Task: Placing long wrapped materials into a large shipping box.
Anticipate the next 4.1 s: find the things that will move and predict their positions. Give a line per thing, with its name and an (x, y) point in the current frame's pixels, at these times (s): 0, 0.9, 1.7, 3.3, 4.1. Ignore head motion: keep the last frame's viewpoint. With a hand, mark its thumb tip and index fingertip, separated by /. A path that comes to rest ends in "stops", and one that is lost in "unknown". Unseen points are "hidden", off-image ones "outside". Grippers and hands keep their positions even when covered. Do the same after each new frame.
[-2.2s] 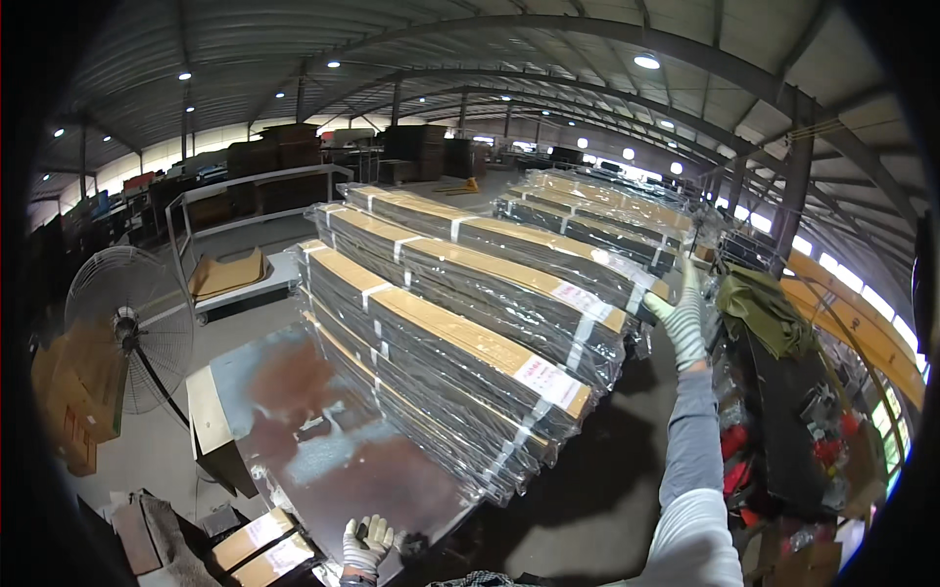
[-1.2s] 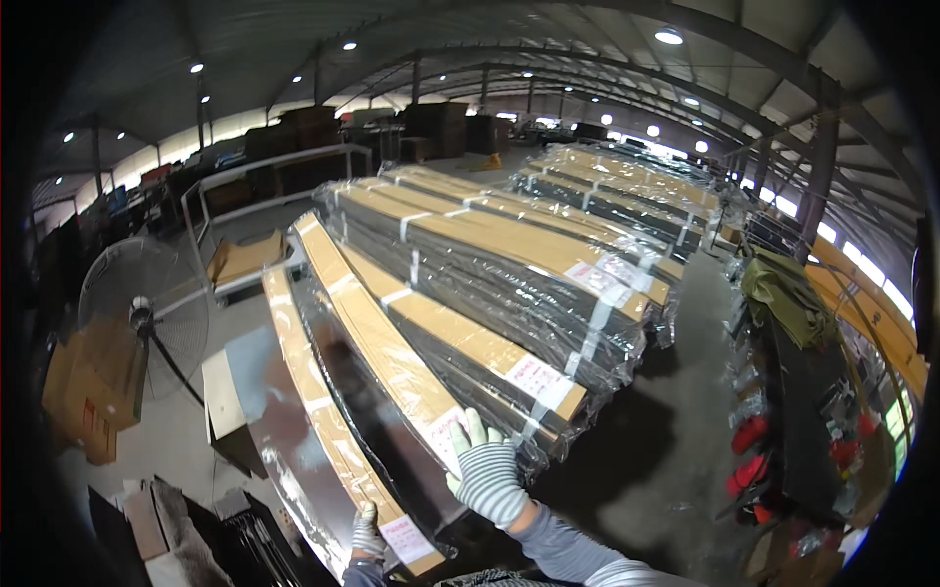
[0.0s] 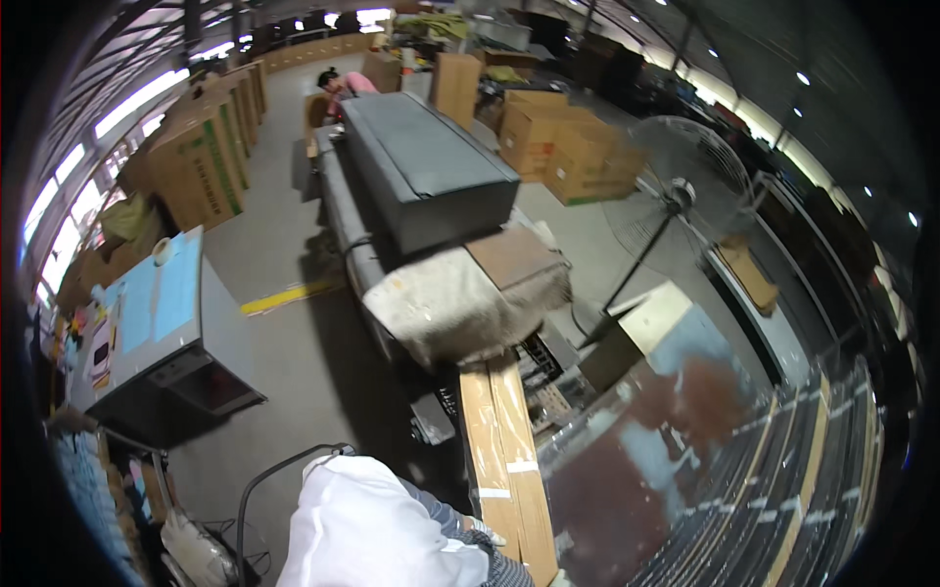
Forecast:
long plastic-wrapped tan pack: (489, 477) (498, 426) (498, 397) hidden hidden
long plastic-wrapped tan pack: (520, 455) (528, 408) (567, 380) hidden hidden
long plastic-wrapped tan pack: hidden hidden hidden (591, 512) (485, 483)
long plastic-wrapped tan pack: hidden hidden hidden (622, 530) (522, 473)
left hand: (513, 518)/(512, 526) (506, 442)/(521, 455) (487, 380)/(501, 392) (520, 559)/(512, 570) (483, 512)/(490, 509)
right hand: (525, 585)/(567, 564) (554, 509)/(592, 472) (595, 445)/(616, 420) outside (525, 571)/(564, 544)

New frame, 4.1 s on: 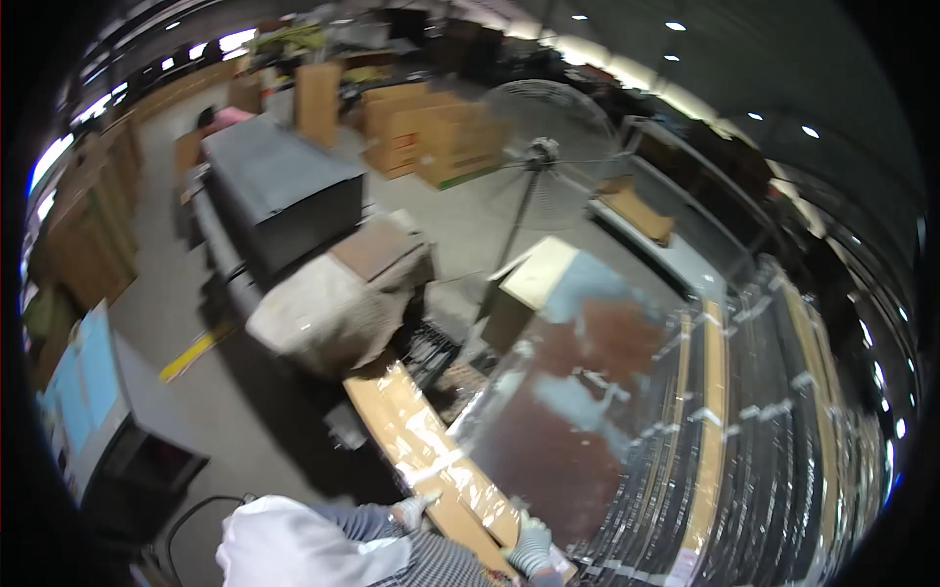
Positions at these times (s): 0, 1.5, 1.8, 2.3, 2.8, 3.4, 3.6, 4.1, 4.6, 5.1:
long plastic-wrapped tan pack: (414, 473) (446, 395) (416, 385) hidden hidden hidden hidden hidden hidden hidden
long plastic-wrapped tan pack: (445, 453) (499, 385) (499, 385) hidden hidden hidden hidden hidden hidden hidden
long plastic-wrapped tan pack: (712, 433) (712, 433) (704, 439) (583, 422) (536, 476) (459, 479) (433, 463) (415, 412) (410, 408) (401, 420)
long plastic-wrapped tan pack: hidden hidden hidden (665, 445) (555, 459) (485, 447) (458, 436) (443, 388) (442, 387) (440, 399)
left hand: (431, 502)/(438, 498) (463, 461)/(466, 447) (550, 503)/(549, 515) (529, 501)/(533, 501) (514, 557)/(512, 562) (486, 546)/(485, 544) (470, 512)/(465, 520) (441, 440)/(451, 450) (438, 433)/(451, 444) (419, 428)/(431, 448)
right hand: (495, 547)/(521, 511) (632, 524)/(671, 513) (638, 568)/(684, 559) (598, 554)/(651, 542) outside/(554, 585) (505, 574)/(535, 549) (504, 544)/(534, 503) (484, 476)/(509, 433) (485, 460)/(497, 428) (472, 461)/(489, 424)

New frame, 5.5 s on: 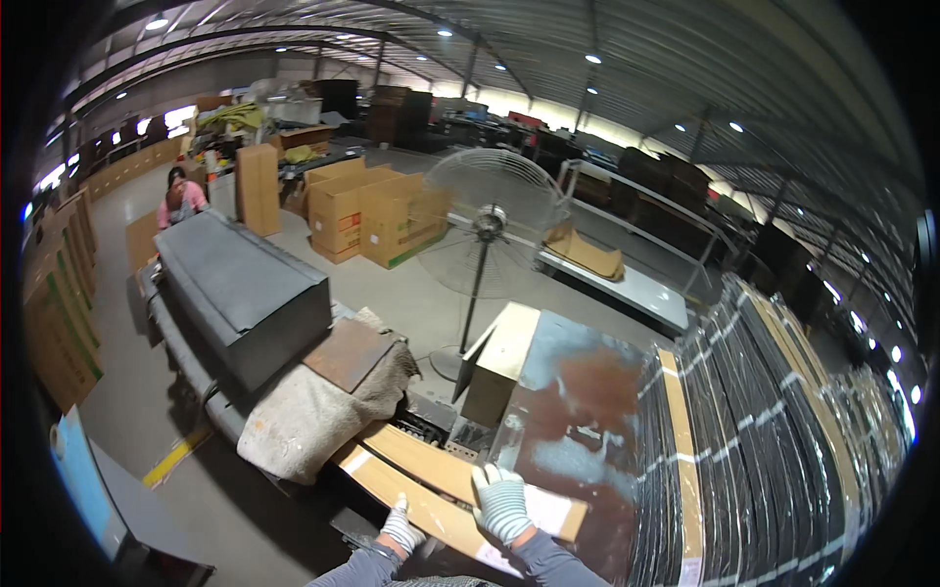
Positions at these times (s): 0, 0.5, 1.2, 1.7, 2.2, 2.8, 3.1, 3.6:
long plastic-wrapped tan pack: (411, 503) (431, 465) hidden hidden hidden hidden hidden hidden
long plastic-wrapped tan pack: (438, 468) (454, 441) hidden hidden hidden hidden hidden hidden
long plastic-wrapped tan pack: (687, 470) (716, 458) (647, 476) (561, 515) (448, 553) (399, 517) (396, 506) (433, 481)
long plastic-wrapped tan pack: hidden hidden (665, 471) (552, 498) (465, 527) (429, 488) (435, 480) (455, 460)
left hand: (402, 493)/(418, 495) (503, 515)/(505, 523) (560, 552)/(554, 555) (534, 580)/outside (494, 581)/outside (456, 527)/(463, 530) (457, 515)/(470, 520) (398, 485)/(418, 484)
right hand: (475, 504)/(478, 471) (665, 554)/(703, 536) (621, 579)/(664, 558) outside outside/(569, 571) (521, 554)/(524, 522) (522, 545)/(523, 511) (498, 505)/(496, 485)

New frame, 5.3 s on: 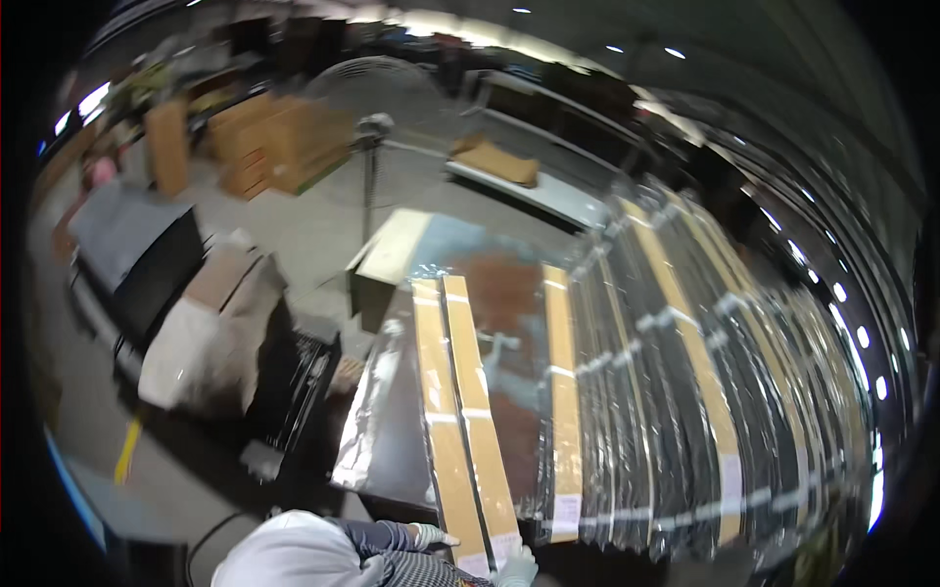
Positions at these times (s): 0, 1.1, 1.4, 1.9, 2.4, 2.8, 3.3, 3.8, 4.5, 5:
long plastic-wrapped tan pack: (442, 423) (278, 439) (270, 426) (252, 421) (304, 405) (304, 392) hidden hidden hidden hidden
long plastic-wrapped tan pack: (476, 414) (329, 406) (323, 395) (316, 393) (323, 376) (320, 362) hidden hidden hidden hidden
long plastic-wrapped tan pack: (687, 335) (687, 335) (687, 335) (687, 335) (687, 335) (686, 341) (537, 360) (445, 425) (365, 471) (329, 427)
long plastic-wrapped tan pack: hidden hidden hidden hidden hidden hidden (642, 350) (477, 418) (380, 443) (337, 403)
left hand: (460, 542)/(461, 538) (319, 447)/(336, 447) (315, 432)/(331, 432) (301, 429)/(322, 434) (287, 402)/(303, 405) (434, 429)/(440, 435) (515, 460)/(525, 463) (466, 540)/(461, 540) (413, 520)/(421, 527) (333, 448)/(350, 449)
right hand: (489, 575)/(521, 542) (397, 483)/(395, 436) (389, 468)/(383, 427) (378, 460)/(375, 418) (374, 409)/(382, 384) (724, 506)/(751, 502) (630, 516)/(670, 487) (491, 567)/(529, 537) (462, 544)/(471, 504) (385, 475)/(386, 431)

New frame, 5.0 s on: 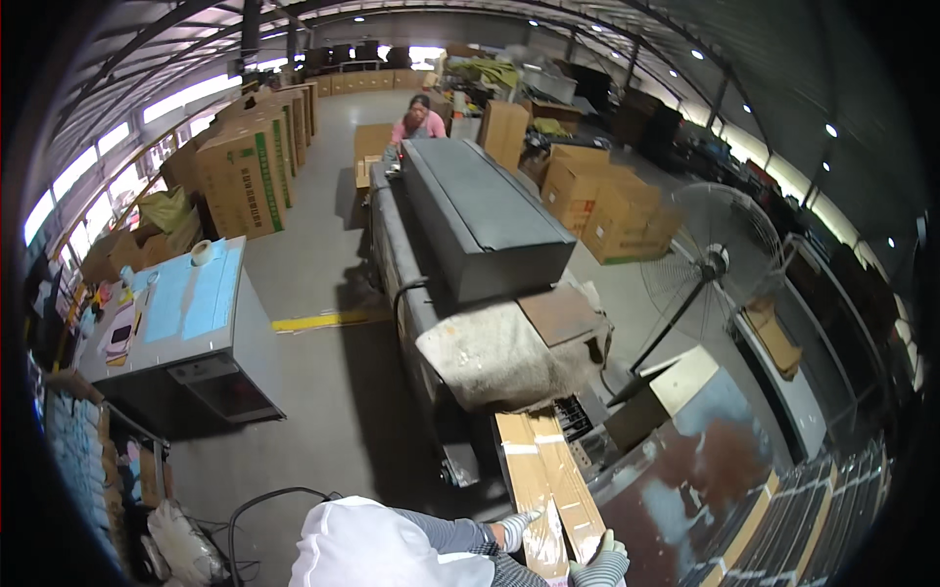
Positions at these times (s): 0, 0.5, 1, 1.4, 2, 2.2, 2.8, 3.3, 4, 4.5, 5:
long plastic-wrapped tan pack: (527, 477) (524, 464) (549, 457) (572, 464) hidden hidden hidden hidden hidden hidden hidden
long plastic-wrapped tan pack: (562, 473) (567, 461) (579, 452) (594, 449) hidden hidden hidden hidden hidden hidden hidden
long plastic-wrapped tan pack: outside outside outside outside (723, 565) (686, 545) (588, 536) (529, 511) (524, 464) (524, 464) (551, 481)
long plastic-wrapped tan pack: hidden hidden hidden hidden outside (752, 565) (619, 544) (563, 506) (555, 465) (555, 463) (586, 476)
left hand: (545, 508)/(549, 516) (522, 543)/(522, 540) (534, 445)/(543, 453) (586, 514)/(580, 523) outside outside outside (532, 553)/(529, 558) (544, 492)/(549, 499) (545, 494)/(548, 504) (533, 477)/(539, 483)
right hand: (574, 561)/(611, 535) (575, 549)/(610, 523) (614, 504)/(637, 487) unknown

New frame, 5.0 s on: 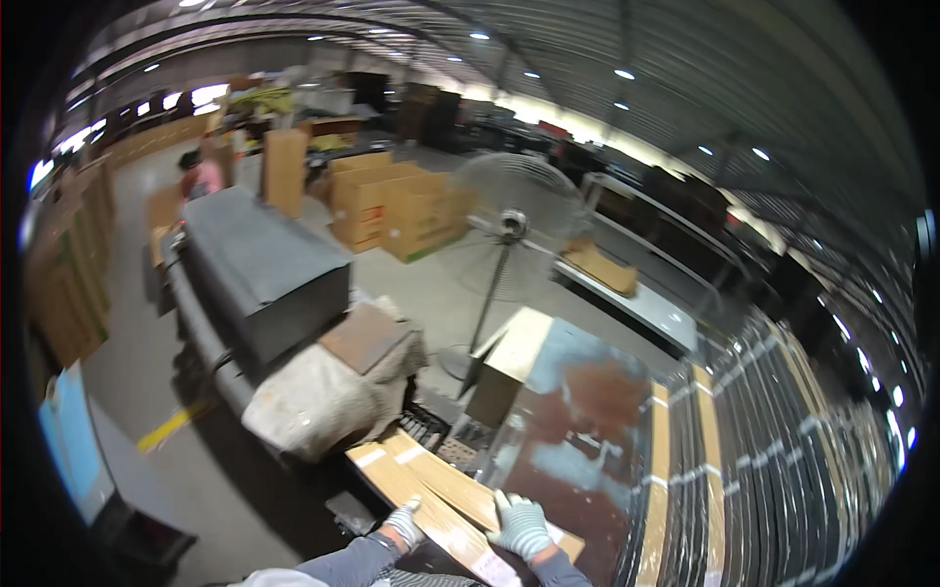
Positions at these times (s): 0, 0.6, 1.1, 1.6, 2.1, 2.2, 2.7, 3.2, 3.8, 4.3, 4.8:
long plastic-wrapped tan pack: (419, 506) (530, 496) (530, 496) hidden hidden hidden hidden hidden hidden hidden hidden
long plastic-wrapped tan pack: (452, 484) (556, 476) (556, 476) hidden hidden hidden hidden hidden hidden hidden hidden
long plastic-wrapped tan pack: (714, 477) (723, 487) (662, 488) (564, 500) (483, 524) (462, 539) (413, 505) (394, 494) (449, 481) (480, 479) hidden
long plastic-wrapped tan pack: hidden hidden (709, 502) (590, 502) (512, 515) (490, 525) (443, 492) (423, 478) (512, 465) (512, 465) hidden
long plastic-wrapped tan pack: hidden hidden hidden hidden hidden hidden hidden hidden (828, 426) (832, 445) (742, 469)
left hand: (420, 496)/(430, 498) (507, 519)/(504, 525) (612, 581)/(614, 577) outside outside outside (445, 524)/(455, 525) (439, 514)/(450, 515) (417, 462)/(428, 468) (620, 538)/(619, 550) (699, 541)/(702, 549)
right hand: (490, 533)/(502, 496) (695, 584)/(726, 574) outside outside outside outside (516, 572)/(534, 529) (508, 556)/(520, 519) (592, 510)/(613, 485) unknown

